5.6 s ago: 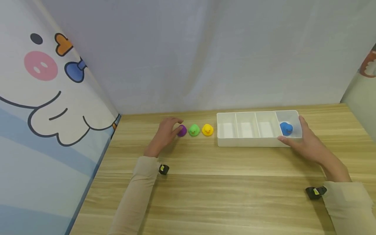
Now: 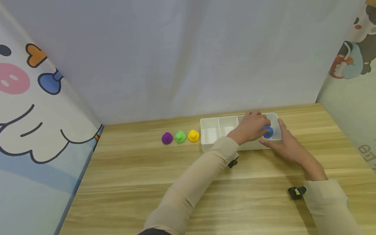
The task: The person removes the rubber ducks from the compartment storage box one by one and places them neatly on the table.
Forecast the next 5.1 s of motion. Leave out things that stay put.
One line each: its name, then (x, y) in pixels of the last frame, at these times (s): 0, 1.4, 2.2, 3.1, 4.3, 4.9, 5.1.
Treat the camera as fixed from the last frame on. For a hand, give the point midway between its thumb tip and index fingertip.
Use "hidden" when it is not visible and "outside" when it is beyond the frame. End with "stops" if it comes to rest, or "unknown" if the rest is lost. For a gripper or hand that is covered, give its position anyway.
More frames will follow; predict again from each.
blue rubber duck: (267, 133) (269, 132) (268, 127) (259, 127) (225, 128) (210, 128) (206, 129)
left hand: (262, 129) (263, 130) (263, 125) (255, 124) (221, 127) (207, 127) (202, 127)

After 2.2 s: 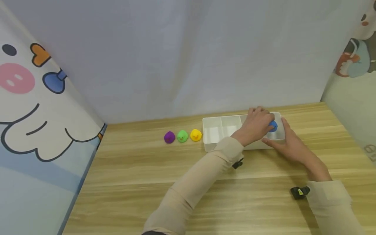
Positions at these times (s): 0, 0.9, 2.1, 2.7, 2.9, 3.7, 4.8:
blue rubber duck: (271, 126) (263, 126) (228, 127) (213, 127) (208, 128) (193, 126) (168, 127)
left hand: (266, 124) (258, 123) (224, 126) (210, 126) (204, 127) (188, 124) (165, 125)

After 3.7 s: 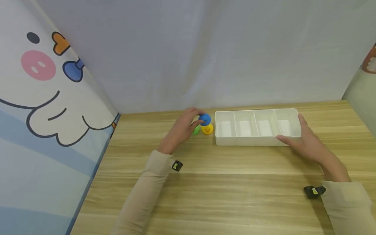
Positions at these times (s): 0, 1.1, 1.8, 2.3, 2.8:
blue rubber duck: (205, 120) (180, 120) (168, 125) (168, 129) (168, 130)
left hand: (201, 118) (177, 118) (166, 122) (165, 126) (165, 127)

